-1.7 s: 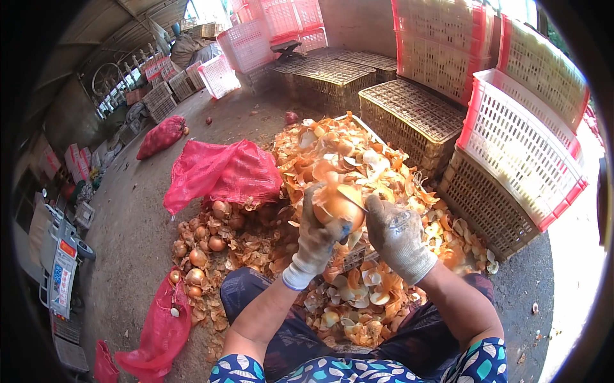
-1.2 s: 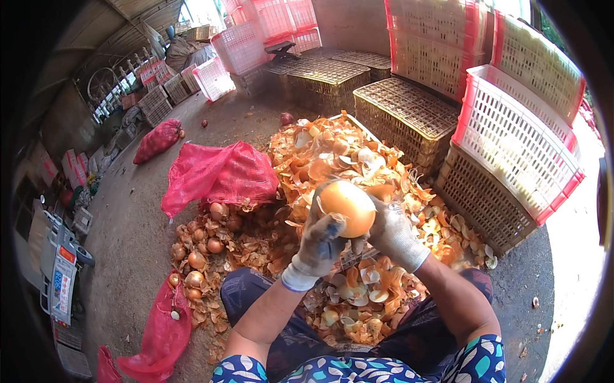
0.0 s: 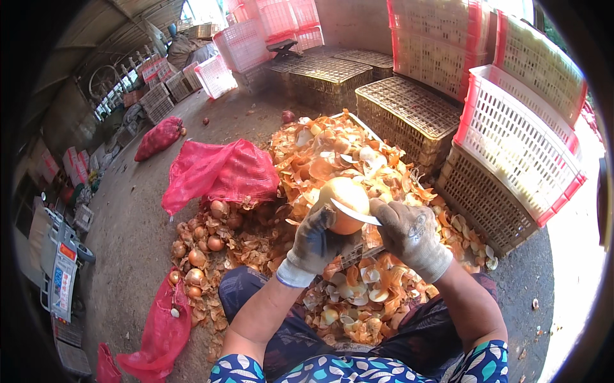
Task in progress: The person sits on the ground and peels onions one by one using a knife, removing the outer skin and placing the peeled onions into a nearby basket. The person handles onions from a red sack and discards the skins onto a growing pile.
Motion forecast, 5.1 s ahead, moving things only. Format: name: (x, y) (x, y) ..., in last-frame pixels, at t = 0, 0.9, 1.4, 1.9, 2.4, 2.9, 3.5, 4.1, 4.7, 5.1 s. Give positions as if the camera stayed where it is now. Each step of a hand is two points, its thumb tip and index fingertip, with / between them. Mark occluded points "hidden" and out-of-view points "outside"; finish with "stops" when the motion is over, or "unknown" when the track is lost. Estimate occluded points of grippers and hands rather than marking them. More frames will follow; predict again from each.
curved knife: (365, 217) (377, 187) (397, 206) (386, 228) (376, 199) (392, 184) (386, 224) (368, 221) (360, 209) (380, 174)
yellow onion: (342, 205) (341, 215) (336, 217) (344, 235) (354, 242) (348, 200) (348, 240) (331, 188) (319, 181) (338, 193)
left hand: (325, 209)/(348, 193) (325, 224)/(342, 189) (321, 217)/(340, 193) (332, 237)/(352, 208) (356, 240)/(363, 213) (339, 209)/(346, 196) (342, 238)/(350, 226) (310, 190)/(334, 183) (301, 187)/(325, 177) (329, 200)/(343, 194)
right hand: (383, 222)/(375, 205) (385, 209)/(387, 201) (405, 207)/(399, 195) (380, 247)/(379, 249) (370, 227)/(368, 222) (377, 210)/(379, 208) (398, 226)/(398, 218) (386, 228)/(387, 222) (378, 216)/(378, 206) (360, 204)/(364, 195)

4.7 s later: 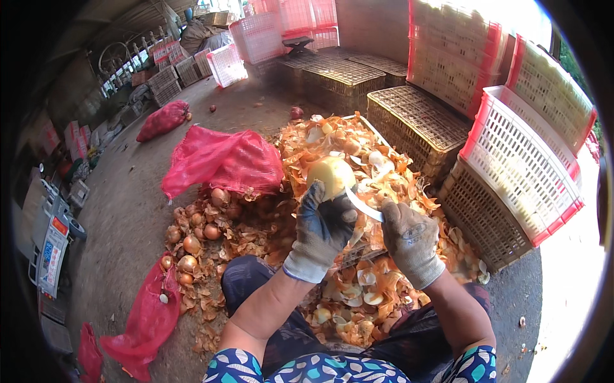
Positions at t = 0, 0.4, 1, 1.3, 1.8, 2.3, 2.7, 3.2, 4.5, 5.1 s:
curved knife: (369, 211) (393, 178) (408, 169) (411, 180) (402, 191) (383, 209) (401, 186) (393, 193) (384, 171) (356, 171)
yellow onion: (331, 179) (350, 192) (358, 203) (360, 207) (365, 218) (364, 228) (366, 226) (372, 223) hidden hidden
left hand: (313, 183)/(337, 176) (340, 198)/(353, 194) (345, 209)/(365, 202) (347, 211)/(367, 203) (361, 224)/(368, 211) (368, 243)/(366, 220) (366, 241)/(369, 211) (349, 210)/(364, 209) (230, 284)/(230, 282) (220, 235)/(209, 235)
right hand: (385, 218)/(387, 209) (372, 205)/(375, 197) (396, 200)/(394, 205) (395, 204)/(393, 195) (393, 216)/(388, 209) (388, 227)/(389, 229) (397, 209)/(397, 207) (378, 220)/(378, 204) (375, 195)/(377, 198) (350, 194)/(356, 199)

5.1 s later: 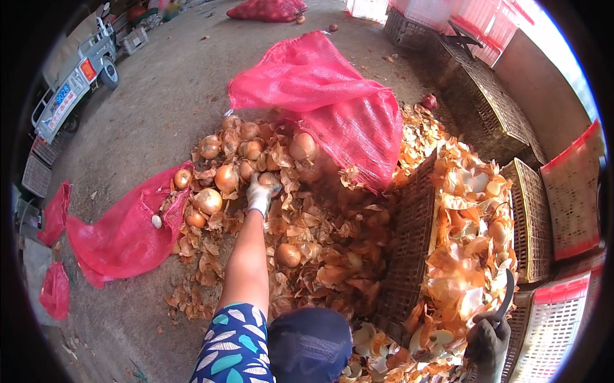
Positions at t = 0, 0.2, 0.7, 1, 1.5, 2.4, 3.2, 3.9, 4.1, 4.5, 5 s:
curved knife: (507, 301) (518, 310) (457, 380) outside outside outside (488, 372) (483, 356) (483, 347) (526, 348) (519, 361)
large yellow onion: (269, 182) (281, 203) (430, 374) outside (502, 382) (479, 348) outside outside outside outside outside
left hand: (272, 183)/(257, 172) (280, 204)/(267, 190) (405, 330)/(440, 300) outside/(485, 348) (502, 369)/(510, 328) (483, 320)/(482, 298) outside/(500, 325) outside/(499, 348) (481, 381)/(492, 345) outside/(489, 353) outside/(491, 353)
right hand: (485, 322)/(480, 321) (493, 334)/(485, 329) outside outside outside outside (485, 379)/(490, 378) (479, 364)/(484, 363) (476, 359)/(479, 357) (502, 370)/(497, 353) outside/(490, 373)

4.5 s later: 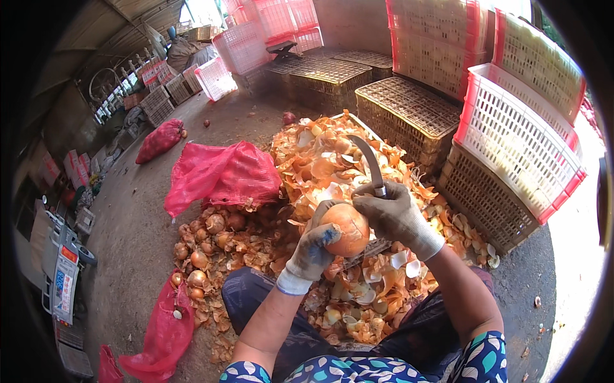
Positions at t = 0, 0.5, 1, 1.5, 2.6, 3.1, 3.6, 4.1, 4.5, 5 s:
curved knife: (373, 169) (373, 180) (364, 199) (396, 172) (355, 237) (362, 234) (365, 223) (380, 216) (377, 230) (390, 191)
large yellow onion: (343, 230) (344, 227) (345, 224) (349, 212) (334, 223) (342, 232) (348, 231) (339, 230) (334, 224) (342, 234)
left hand: (330, 226)/(344, 202) (334, 226)/(342, 201) (333, 218)/(346, 202) (329, 203)/(344, 195) (308, 224)/(332, 206) (323, 242)/(334, 210) (342, 242)/(339, 214) (321, 236)/(341, 210) (312, 218)/(333, 208) (325, 225)/(341, 209)
right hand: (357, 198)/(358, 197) (367, 215)/(364, 211) (366, 231)/(369, 213) (385, 206)/(383, 205) (379, 233)/(377, 215) (382, 229)/(382, 220) (379, 224)/(380, 218) (388, 217)/(388, 211) (399, 225)/(399, 218) (375, 217)/(379, 226)

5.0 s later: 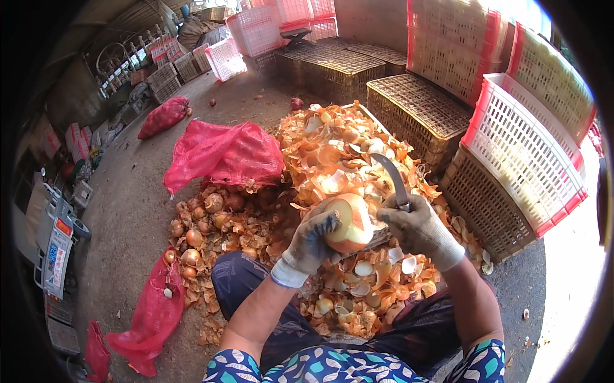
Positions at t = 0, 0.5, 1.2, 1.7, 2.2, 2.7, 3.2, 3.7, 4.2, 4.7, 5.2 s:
curved knife: (397, 184) (377, 216) (411, 178) (391, 215) (378, 248) (369, 215) (362, 210) (410, 167) (386, 202) (406, 176) (383, 190)
large yellow onion: (346, 222) (357, 230) (377, 213) (350, 212) (348, 262) (332, 193) (331, 190) (345, 197) (347, 206) (368, 228) (363, 226)
left hand: (331, 210)/(347, 197) (352, 228)/(355, 209) (335, 199)/(347, 187) (337, 216)/(344, 201) (343, 267)/(356, 243) (312, 190)/(333, 179) (308, 188)/(332, 176) (326, 197)/(349, 188) (330, 206)/(343, 187) (360, 239)/(366, 206) (341, 213)/(350, 201)
right hand: (381, 207)/(383, 218) (380, 227)/(384, 221) (390, 198)/(384, 195) (403, 222)/(405, 217) (400, 243)/(398, 236) (380, 224)/(388, 220) (383, 217)/(389, 208) (395, 189)/(394, 198) (406, 208)/(411, 206) (396, 199)/(391, 202) (359, 239)/(366, 207)

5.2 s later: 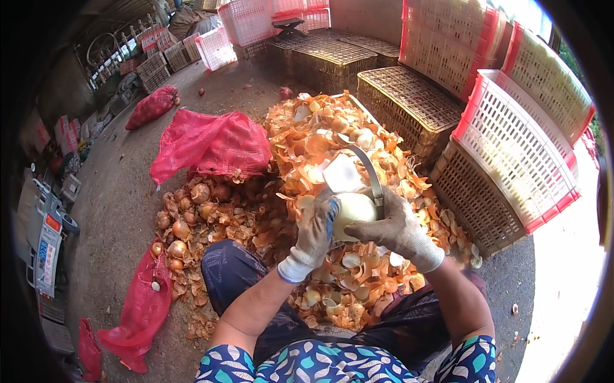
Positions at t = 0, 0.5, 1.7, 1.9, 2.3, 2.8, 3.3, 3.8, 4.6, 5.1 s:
curved knife: (373, 180) (382, 177) (391, 182) (390, 184) (392, 181) (387, 184) (388, 187) (399, 165) (414, 166) (384, 150)
large yellow onion: (352, 216) (355, 217) (361, 215) (361, 215) (361, 211) (358, 214) (361, 220) (396, 194) hidden hidden
left hand: (329, 203)/(339, 191) (339, 217)/(337, 198) (346, 234)/(345, 189) (342, 230)/(344, 189) (332, 217)/(343, 186) (333, 202)/(340, 188) (340, 212)/(344, 199) (356, 219)/(361, 203) (176, 149)/(191, 91) unknown
right hand: (348, 229)/(356, 197) (353, 224)/(360, 204) (365, 206)/(367, 206) (363, 207)/(366, 207) (362, 206)/(367, 206) (365, 206)/(362, 201) (378, 209)/(366, 215) (413, 175)/(379, 189) (407, 178)/(398, 185) (379, 167)/(373, 173)

